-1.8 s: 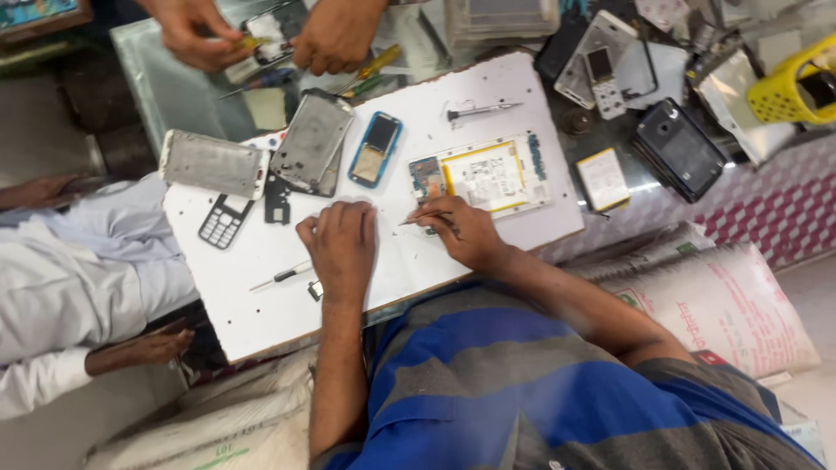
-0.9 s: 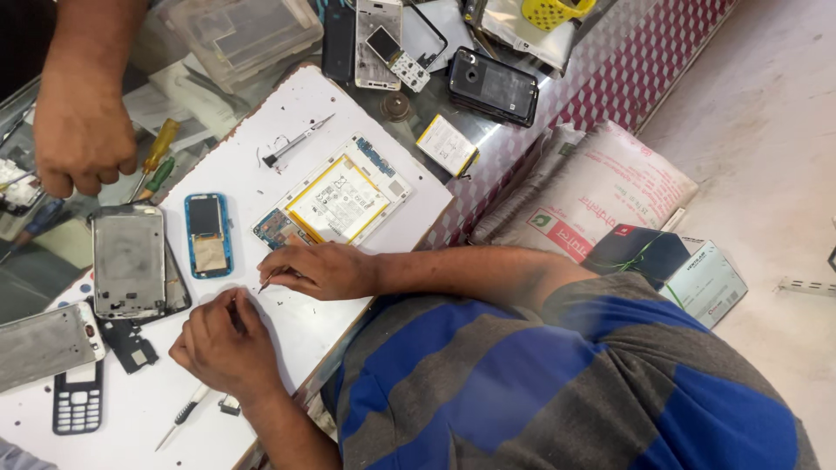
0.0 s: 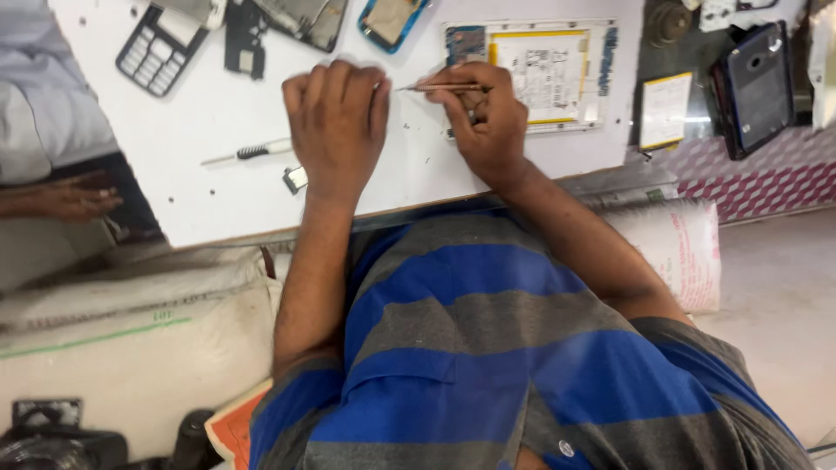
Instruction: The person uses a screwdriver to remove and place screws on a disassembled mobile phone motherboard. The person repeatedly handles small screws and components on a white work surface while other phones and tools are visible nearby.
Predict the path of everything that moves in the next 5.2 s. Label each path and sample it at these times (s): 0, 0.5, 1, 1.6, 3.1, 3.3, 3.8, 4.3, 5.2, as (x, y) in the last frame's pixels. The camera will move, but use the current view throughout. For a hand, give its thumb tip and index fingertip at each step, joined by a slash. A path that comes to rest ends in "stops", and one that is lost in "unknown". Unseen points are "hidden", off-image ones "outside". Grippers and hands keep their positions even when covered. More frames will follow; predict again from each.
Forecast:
copper precision screwdriver: (444, 87) (444, 85) (454, 75) (459, 71) (459, 73) stops
left hand: (388, 82)/(378, 78) (386, 76)/(374, 72) (409, 95)/(391, 80) (396, 87)/(389, 82) (407, 88)/(395, 89) (408, 92)/(394, 90) (416, 90)/(402, 89) (419, 95)/(405, 100) (421, 103)/(409, 104)
right hand: (442, 92)/(457, 74) (445, 90)/(458, 70) (457, 78)/(475, 47) (458, 75)/(476, 41) (458, 79)/(478, 42) (458, 80)/(477, 44) (461, 84)/(483, 44) stops

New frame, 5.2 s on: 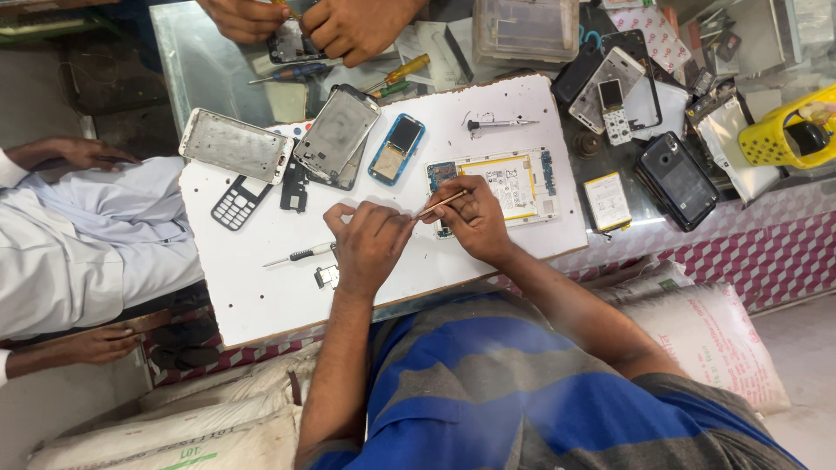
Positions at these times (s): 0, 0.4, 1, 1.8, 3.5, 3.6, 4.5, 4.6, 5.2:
copper precision screwdriver: (441, 202) (444, 202) (445, 202) (443, 203) hidden hidden (560, 168) (561, 168) (572, 165)
left hand: (414, 222)/(406, 223) (420, 227)/(404, 208) (411, 221)/(402, 221) (416, 223)/(404, 221) (400, 214)/(394, 217) stops

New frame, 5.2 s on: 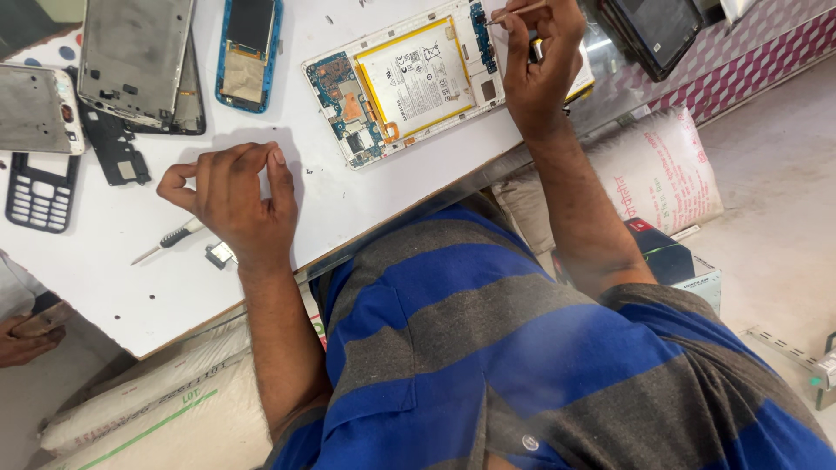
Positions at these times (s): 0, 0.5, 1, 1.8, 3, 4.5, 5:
copper precision screwdriver: (519, 12) (501, 8) (509, 13) (505, 17) outside (537, 6) hidden
right hand: (510, 18)/outside (498, 15)/outside (495, 18)/outside (494, 18)/outside (498, 5)/outside (514, 33)/outside (541, 22)/(534, 15)

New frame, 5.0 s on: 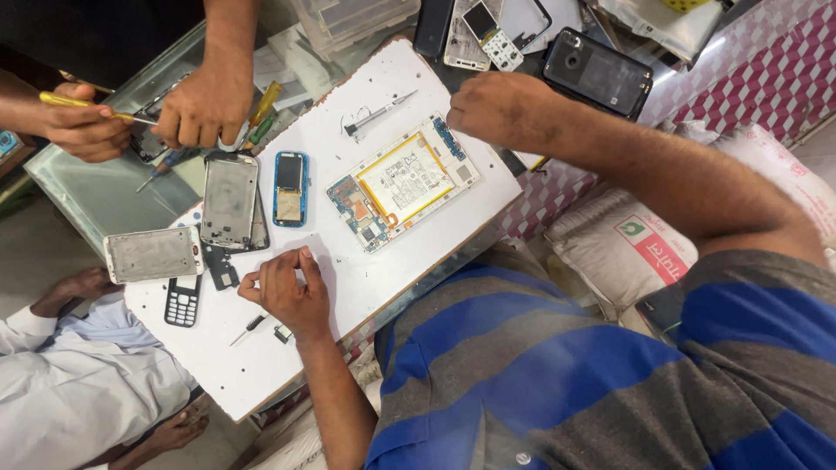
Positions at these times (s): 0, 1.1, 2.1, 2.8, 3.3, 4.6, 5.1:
left hand: (305, 246)/(304, 258) (309, 239)/(307, 250) stops
right hand: (470, 126)/(463, 123) (456, 116)/(462, 116) (453, 111)/(457, 108) (455, 117)/(450, 107) (459, 110)/(466, 108) (462, 109)/(469, 104) (454, 164)/(430, 147)

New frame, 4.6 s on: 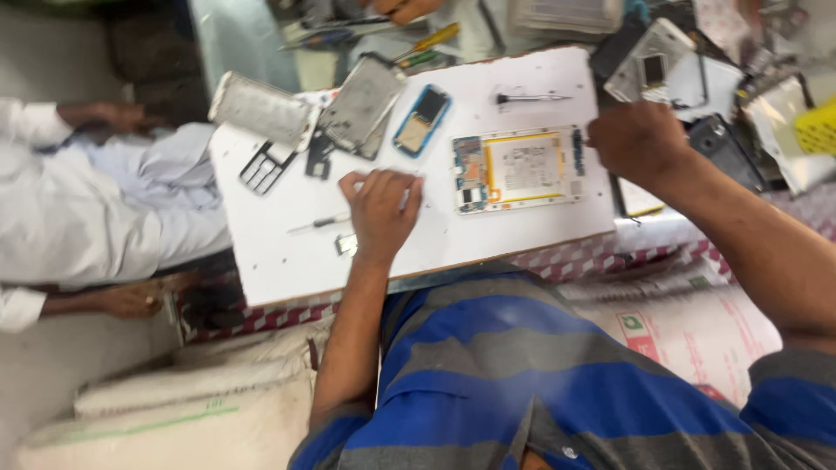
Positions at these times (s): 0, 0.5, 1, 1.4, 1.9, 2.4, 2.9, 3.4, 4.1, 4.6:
copper precision screwdriver: hidden (592, 171) (523, 207) (474, 192) (446, 166) (440, 166) (471, 169) (473, 179) stops
left hand: (419, 180)/(411, 188) (416, 181)/(408, 189) (405, 182)/(403, 183) (373, 189)/(375, 185) (341, 196)/(351, 189) (346, 190)/(355, 186) (434, 190)/(412, 181) (436, 186)/(424, 186) stops
right hand: (598, 145)/(604, 145) (597, 185)/(578, 159) (528, 211)/(512, 205) (475, 190)/(484, 167) (446, 167)/(450, 155) (439, 166)/(444, 155) (473, 168)/(487, 149) (474, 179)/(488, 161) stops

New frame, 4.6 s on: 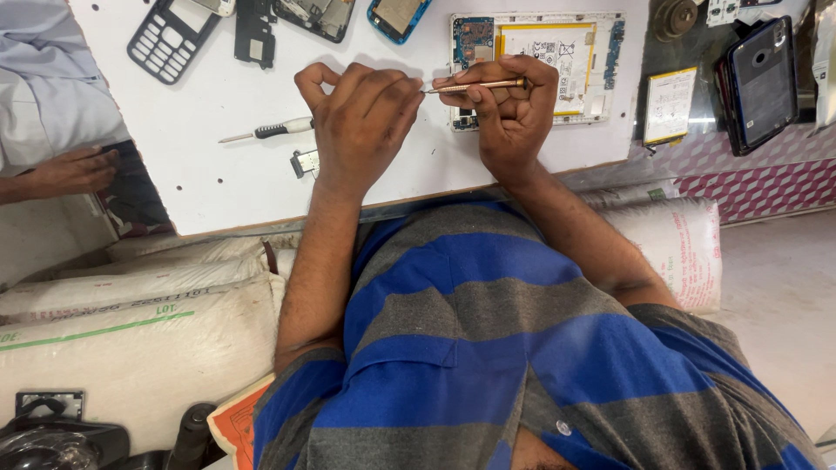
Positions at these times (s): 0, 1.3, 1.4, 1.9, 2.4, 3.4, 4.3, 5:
copper precision screwdriver: (478, 86) (541, 81) (601, 80) (684, 76) (676, 75) (665, 62) stops
left hand: (421, 91)/(409, 86) (441, 102)/(430, 75) (442, 99)/(426, 77) (428, 86)/(421, 81) stops
right hand: (479, 86)/(504, 58) (542, 87)/(585, 51) (600, 83)/(658, 49) (682, 82)/(735, 65) (673, 77)/(725, 57) (663, 61)/(708, 37) (658, 60)/(702, 37) (650, 54)/(710, 27)

